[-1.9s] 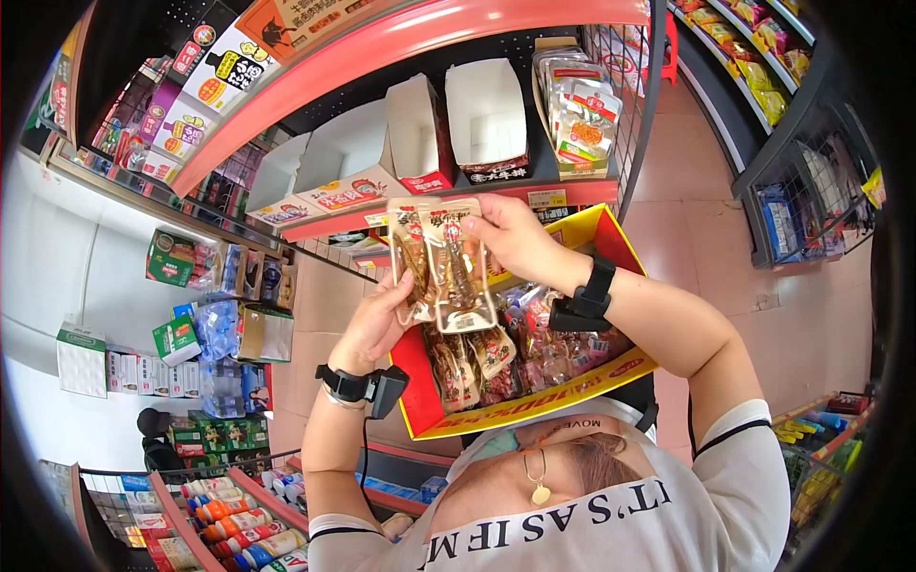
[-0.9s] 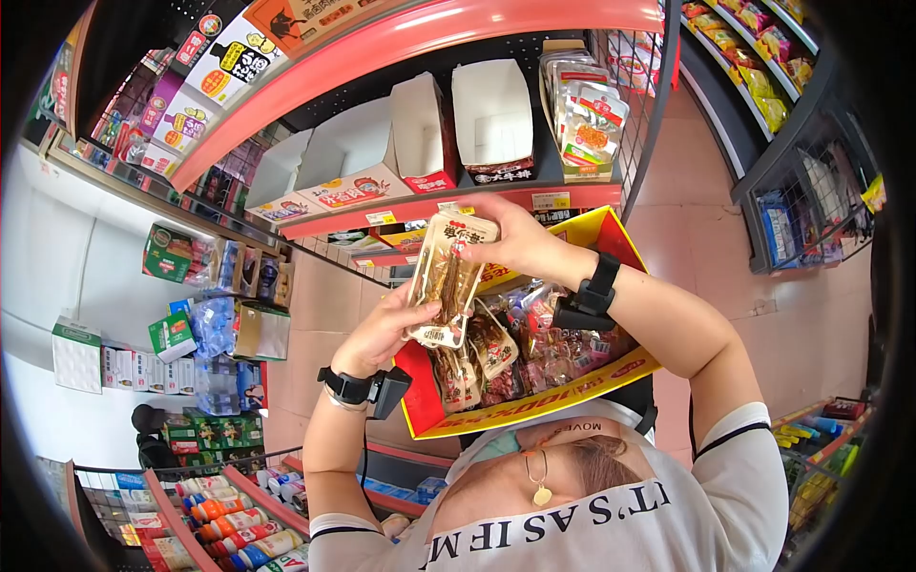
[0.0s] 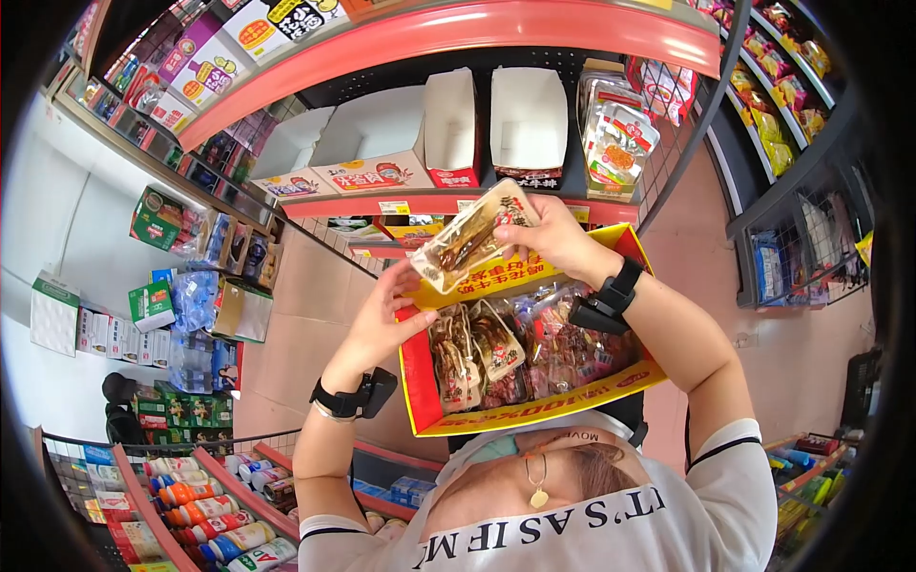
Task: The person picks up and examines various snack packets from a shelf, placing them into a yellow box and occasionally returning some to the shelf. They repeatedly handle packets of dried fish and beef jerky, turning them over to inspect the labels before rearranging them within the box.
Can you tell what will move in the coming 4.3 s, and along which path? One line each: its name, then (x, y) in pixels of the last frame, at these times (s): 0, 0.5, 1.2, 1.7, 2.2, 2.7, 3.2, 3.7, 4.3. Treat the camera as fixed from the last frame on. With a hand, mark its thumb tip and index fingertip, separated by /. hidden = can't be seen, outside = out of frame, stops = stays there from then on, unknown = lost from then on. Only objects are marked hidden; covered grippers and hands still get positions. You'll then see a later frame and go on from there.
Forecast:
bunch of beige dried fish packets: (472, 237) (488, 168) (454, 106) stops
bunch of beige dried fish packets: hidden hidden hidden hidden hidden hidden (449, 360) (435, 254) (410, 346)
left hand: (435, 318)/(415, 258) (426, 342)/(409, 280) (421, 340)/(400, 282) (420, 333)/(400, 278) (417, 330)/(403, 280) unknown
right hand: (495, 234)/(491, 225) (503, 166)/(504, 162) (448, 77)/(446, 68) (442, 72)/(436, 54) (492, 339)/(489, 320) (485, 371)/(433, 356) (468, 366)/(446, 363) (461, 256)/(456, 256) (452, 370)/(416, 357)

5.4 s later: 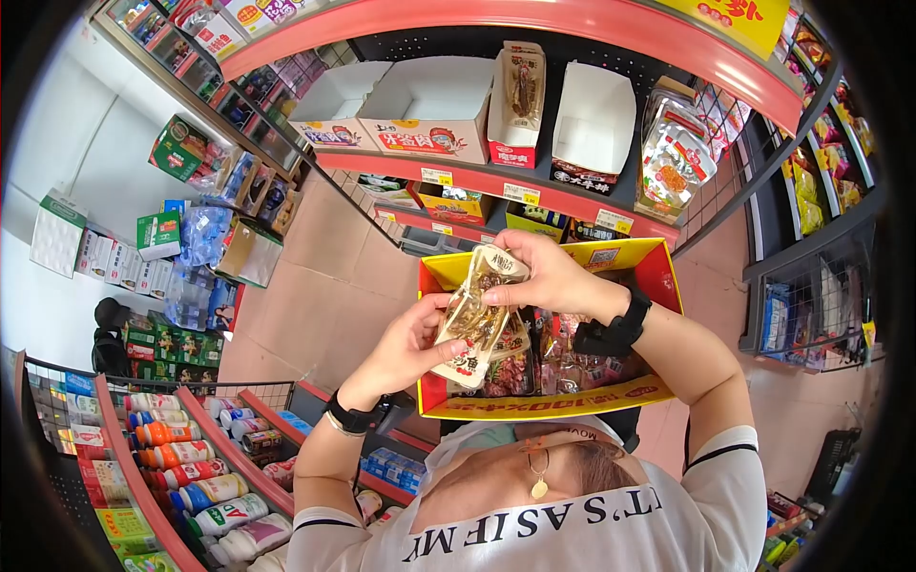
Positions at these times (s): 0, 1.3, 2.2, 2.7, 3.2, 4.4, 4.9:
bunch of beige dried fish packets: (477, 316) (474, 296) (499, 209) (554, 78) (520, 99) stops
left hand: (465, 347)/(464, 302) (428, 295)/(435, 283) (441, 329)/(429, 274) (440, 319)/(417, 260) stops
right hand: (487, 301)/(485, 267) (485, 299)/(483, 260) (521, 211)/(522, 183) (567, 86)/(583, 69) (513, 99)/(523, 71) (514, 353)/(465, 319) (497, 350)/(477, 341)

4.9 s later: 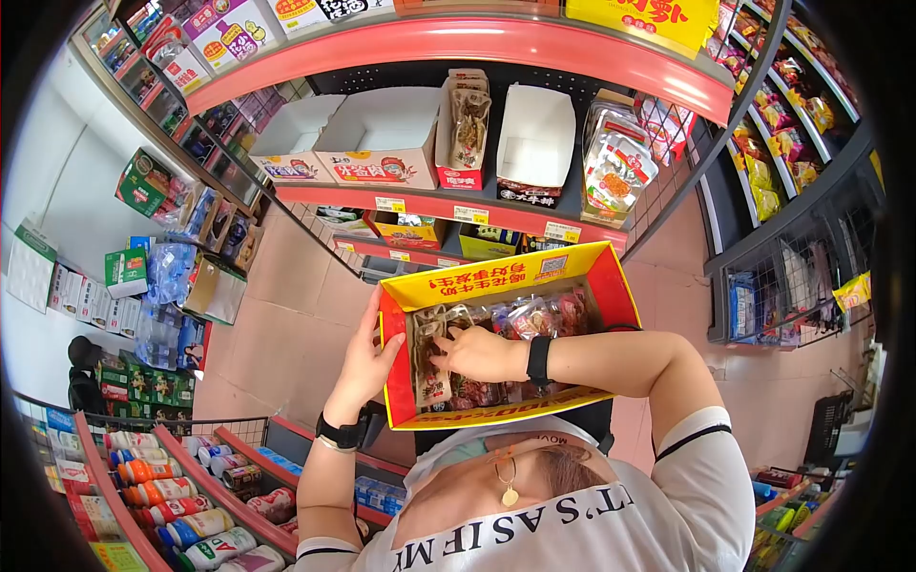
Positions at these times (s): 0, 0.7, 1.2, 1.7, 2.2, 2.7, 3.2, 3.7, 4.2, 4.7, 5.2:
bunch of beige dried fish packets: (431, 360) (431, 360) (423, 357) (429, 353) (428, 350) (426, 346) (469, 354) (445, 338) (445, 334) (449, 328) (456, 298)
left hand: (400, 336)/(377, 285) (402, 336)/(378, 284) (403, 337)/(379, 286) (403, 336)/(379, 286) (401, 334)/(378, 284) (401, 336)/(379, 286) (436, 374)/(442, 322) (428, 366)/(435, 333) (440, 381)/(438, 330) (440, 369)/(434, 312) (424, 346)/(418, 301)
right hand: (460, 365)/(440, 358) (467, 326)/(464, 323) (446, 356)/(447, 348) (452, 390)/(447, 387) (449, 390)/(446, 384) (437, 314)/(435, 315) (454, 277)/(463, 304) (448, 273)/(451, 294) (452, 249)/(434, 282) (450, 314)/(430, 291) (458, 270)/(448, 254)

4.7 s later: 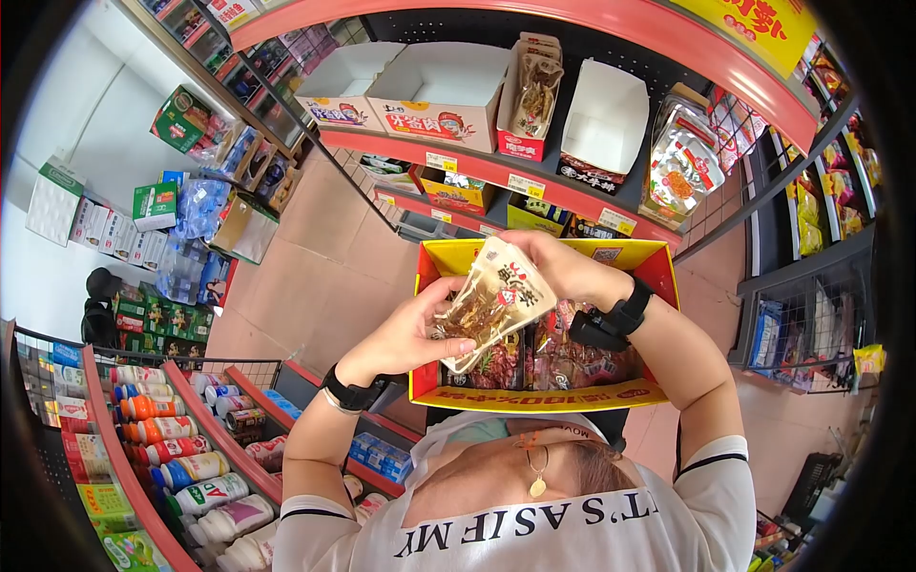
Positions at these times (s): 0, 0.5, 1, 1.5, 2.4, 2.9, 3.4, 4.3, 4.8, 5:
bunch of beige dried fish packets: (491, 305) (504, 274) (507, 290) (504, 308) (488, 307) (480, 311) (486, 320) (485, 319) (478, 324) (478, 321)
left hand: (474, 348)/(477, 285) (461, 320)/(462, 270) (448, 303)/(454, 291) (458, 315)/(467, 315) (428, 283)/(446, 264) (443, 296)/(452, 263) (460, 316)/(462, 267) (459, 324)/(462, 271) (457, 310)/(461, 274) (457, 312)/(461, 269)
right hand: (495, 290)/(477, 262) (511, 245)/(502, 225) (520, 242)/(509, 223) (511, 272)/(500, 252) (527, 287)/(514, 286) (546, 323)/(516, 336) (503, 322)/(494, 294) (486, 320)/(482, 291) (484, 342)/(473, 289) (481, 337)/(476, 287)

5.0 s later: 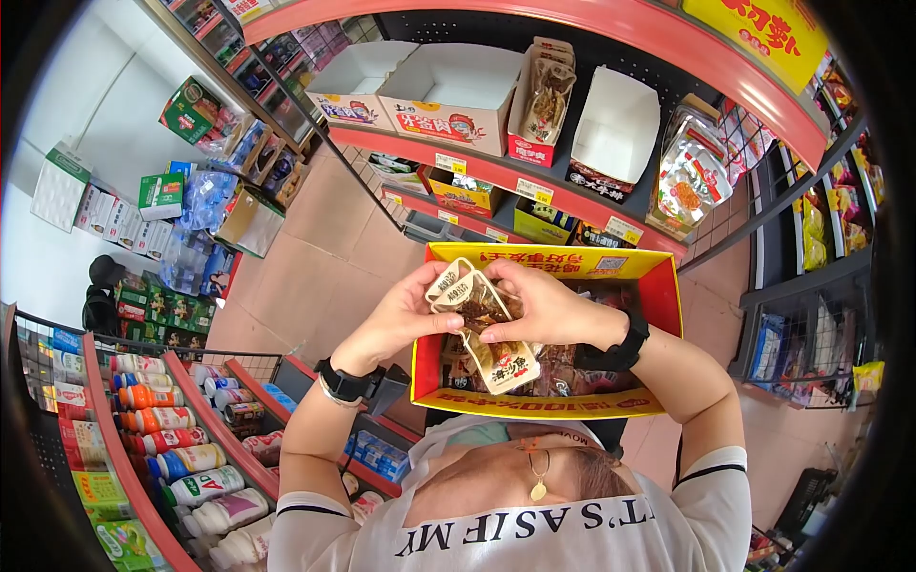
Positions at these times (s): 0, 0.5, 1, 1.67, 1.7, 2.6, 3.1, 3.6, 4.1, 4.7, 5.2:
bunch of beige dried fish packets: (482, 325) (484, 325) (482, 325) (485, 329) (485, 329) (490, 311) (505, 272) (589, 107) (543, 92) (544, 101) (552, 104)
bunch of clear and beige snack packets: hidden hidden hidden hidden hidden hidden hidden (490, 345) (490, 345) (490, 345) (477, 329)
left hand: (463, 316)/(468, 273) (463, 320)/(468, 276) (461, 305)/(471, 280) (468, 326)/(474, 283) (468, 326)/(474, 283) (473, 337)/(484, 311) (472, 332)/(481, 291) (465, 342)/(481, 316) (458, 340)/(475, 313) (461, 335)/(475, 311) (465, 328)/(477, 305)
right hand: (485, 341)/(482, 291) (482, 328)/(481, 296) (481, 328)/(476, 298) (491, 340)/(481, 301) (492, 340)/(481, 300) (496, 290)/(486, 251) (520, 251)/(517, 227) (611, 97)/(620, 93) (532, 93)/(553, 76) (547, 115)/(549, 93) (515, 348)/(499, 332)

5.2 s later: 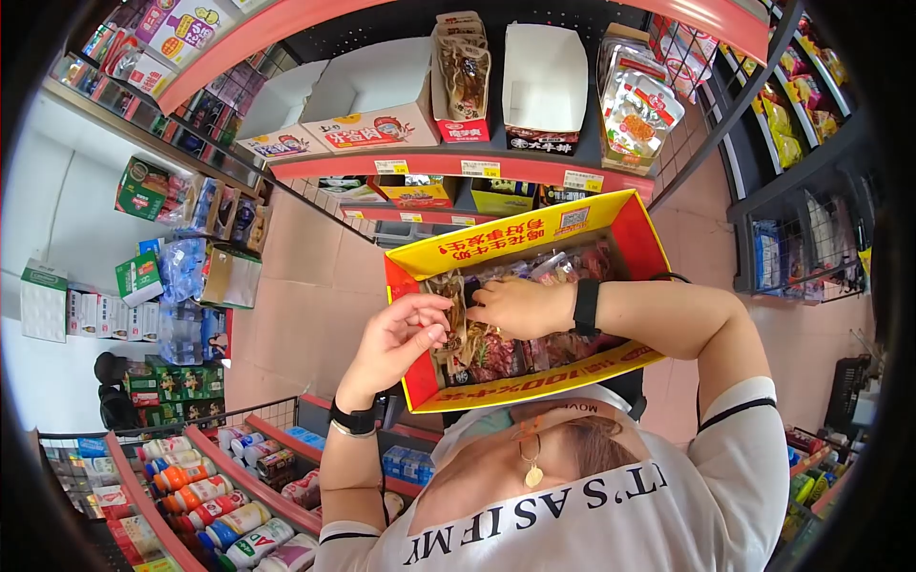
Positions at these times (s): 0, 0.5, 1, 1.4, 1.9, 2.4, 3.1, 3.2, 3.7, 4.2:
bunch of clear and beige snack packets: (461, 323) (457, 320) (474, 328) (490, 319) (472, 312) (466, 311) (476, 324) (480, 324) (485, 339) (477, 331)
left hand: (439, 330)/(446, 304) (440, 330)/(447, 304) (431, 320)/(432, 281) (434, 324)/(430, 280) (442, 337)/(431, 276) (450, 343)/(432, 275) (451, 352)/(432, 281) (453, 356)/(439, 286) (449, 334)/(454, 320) (449, 324)/(455, 308)
right hand: (504, 332)/(484, 320) (474, 326)/(473, 325) (474, 310)/(479, 302) (472, 297)/(486, 296) (456, 279)/(465, 299) (454, 282)/(470, 298) (457, 295)/(467, 310) (456, 287)/(461, 305) (458, 307)/(467, 332) (493, 362)/(455, 328)

